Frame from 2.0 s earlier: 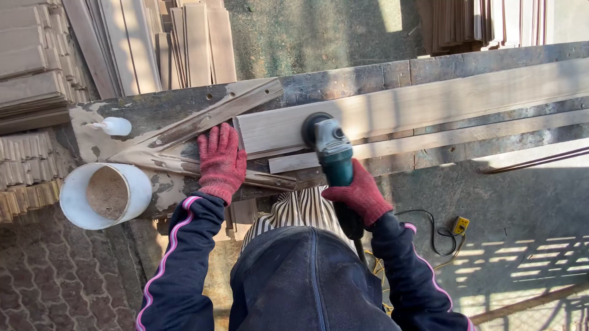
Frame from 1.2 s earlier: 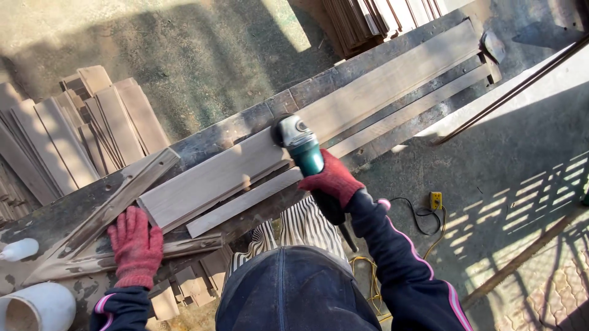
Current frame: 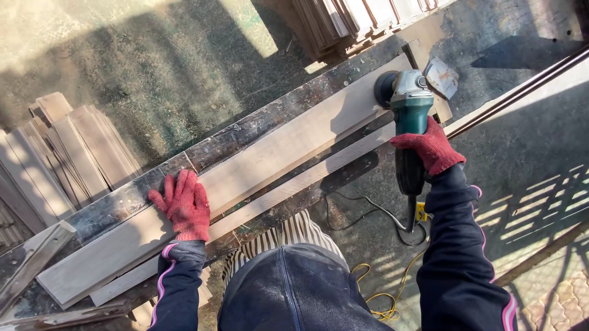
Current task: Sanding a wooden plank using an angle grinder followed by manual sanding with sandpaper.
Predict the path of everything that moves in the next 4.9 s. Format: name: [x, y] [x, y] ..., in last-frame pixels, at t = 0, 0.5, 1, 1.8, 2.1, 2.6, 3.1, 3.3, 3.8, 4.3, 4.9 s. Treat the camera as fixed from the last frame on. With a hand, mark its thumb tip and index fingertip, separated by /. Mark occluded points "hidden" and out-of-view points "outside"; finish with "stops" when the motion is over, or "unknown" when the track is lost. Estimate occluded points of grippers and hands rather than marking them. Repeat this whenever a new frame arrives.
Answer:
teal angle grinder: [410, 115] [293, 188] [384, 154] [433, 186] [454, 175] [519, 116] [502, 71] [498, 57] [512, 53] stops
folded sandpaper piece: [442, 78] [442, 78] [442, 78] [442, 78] [442, 78] [442, 78] [442, 78] [442, 78] [446, 77] [411, 93] [353, 113]
left hand: [201, 186]/[195, 173] [203, 183]/[195, 169] [204, 193]/[197, 177] [438, 197]/[425, 176] [465, 185]/[434, 166] [532, 127]/[521, 105] [376, 159]/[357, 156] [360, 182]/[344, 176] [329, 186]/[318, 181] [224, 202]/[190, 200] [186, 200]/[153, 191]
right hand: [387, 143]/[404, 125] [288, 226]/[295, 188] [366, 180]/[379, 155] [430, 235]/[420, 195] [443, 214]/[445, 187] [538, 167]/[492, 165] [479, 102]/[497, 95] [471, 88]/[500, 79] [434, 107]/[440, 78] [404, 103]/[405, 88] [336, 127]/[362, 102]

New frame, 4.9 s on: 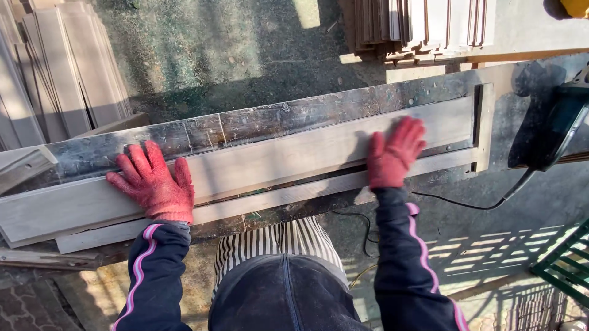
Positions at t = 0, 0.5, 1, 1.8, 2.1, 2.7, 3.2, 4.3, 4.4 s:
folded sandpaper piece: [405, 127] [424, 110] [375, 130] [299, 160] [383, 129] [392, 133] [321, 160] [215, 174] [227, 170]
right hand: [372, 132]/[408, 115] [396, 116]/[427, 102] [428, 104]/[457, 91] [288, 197]/[293, 160] [348, 154]/[373, 130] [355, 161]/[386, 133] [292, 199]/[312, 163] [233, 219]/[216, 181] [248, 205]/[229, 175]

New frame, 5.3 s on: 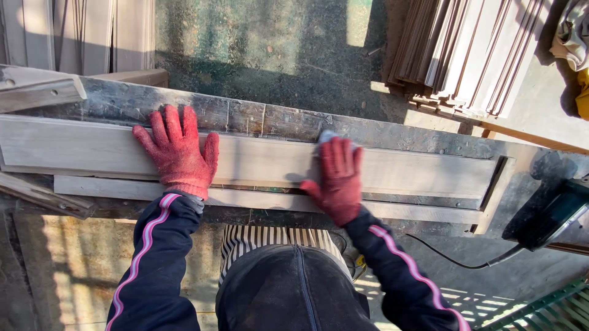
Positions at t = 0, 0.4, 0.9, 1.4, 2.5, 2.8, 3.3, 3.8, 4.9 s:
folded sandpaper piece: [330, 141] [382, 143] [383, 143] [323, 147] [372, 173] [401, 170] [416, 150] [456, 161] [434, 167]
right hand: [296, 191]/[321, 143] [349, 170]/[377, 137] [350, 170]/[379, 142] [303, 186]/[320, 146] [345, 197]/[373, 173] [360, 187]/[399, 167] [380, 169]/[414, 148] [423, 168]/[454, 159] [437, 171]/[437, 173]

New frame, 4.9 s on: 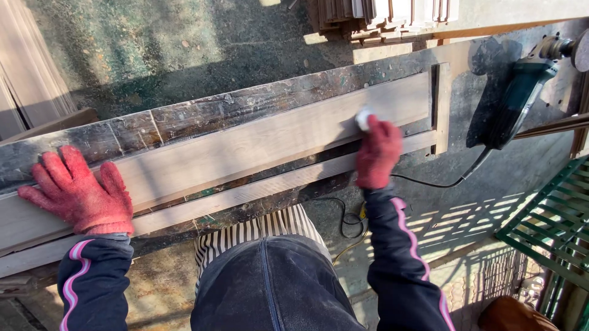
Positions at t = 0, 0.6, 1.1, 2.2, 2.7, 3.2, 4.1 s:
folded sandpaper piece: [364, 120] [302, 145] [311, 132] [260, 169] [206, 150] [87, 169] [146, 147]
left hand: [107, 169]/[75, 151] [109, 170]/[70, 147] [118, 165]/[73, 149] outside outside outside outside
right hand: [368, 122]/[370, 124] [306, 161]/[306, 144] [312, 149]/[307, 132] [243, 181]/[241, 166] [195, 178]/[200, 147] [87, 210]/[82, 168] [129, 187]/[149, 147]

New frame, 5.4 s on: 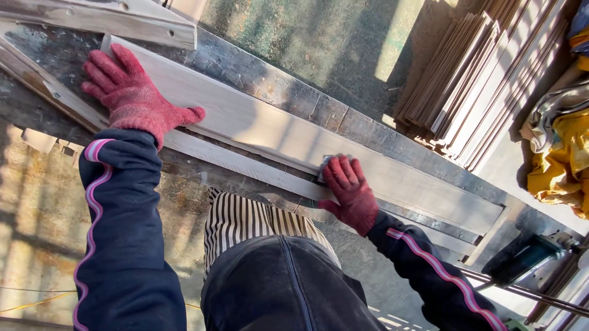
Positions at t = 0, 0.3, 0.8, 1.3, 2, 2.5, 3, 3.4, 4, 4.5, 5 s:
folded sandpaper piece: [329, 167] [269, 147] [269, 138] [396, 160] [301, 114] [380, 143] [401, 168] [374, 132] [368, 155] [365, 146] [384, 165]
left hand: [195, 112]/[108, 45] [194, 106]/[108, 43] [204, 113]/[118, 43] [220, 110]/[197, 63] [214, 119]/[216, 74] stops
right hand: [315, 206]/[320, 167] [268, 189]/[269, 147] [255, 181]/[267, 139] [355, 154]/[385, 151] [283, 138]/[307, 118] [354, 155]/[376, 143] [375, 164]/[391, 156] [353, 148]/[368, 134] [356, 158]/[357, 155] [340, 150]/[343, 146] [366, 168]/[373, 164]

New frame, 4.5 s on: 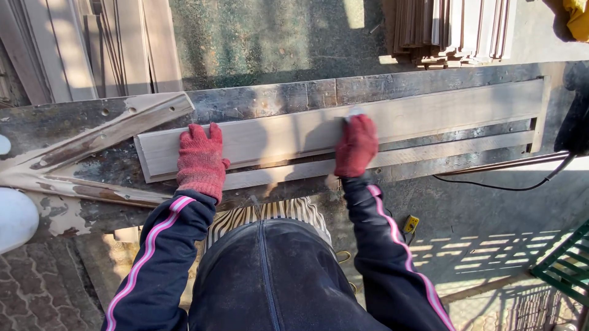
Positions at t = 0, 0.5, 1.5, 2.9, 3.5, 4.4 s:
folded sandpaper piece: [354, 114] [378, 120] [374, 127] [396, 119] [390, 110] [305, 119]
right hand: [337, 129]/[338, 124] [365, 130]/[370, 124] [359, 139]/[360, 138] [375, 130]/[379, 128] [370, 120]/[373, 116] [306, 131]/[306, 123]

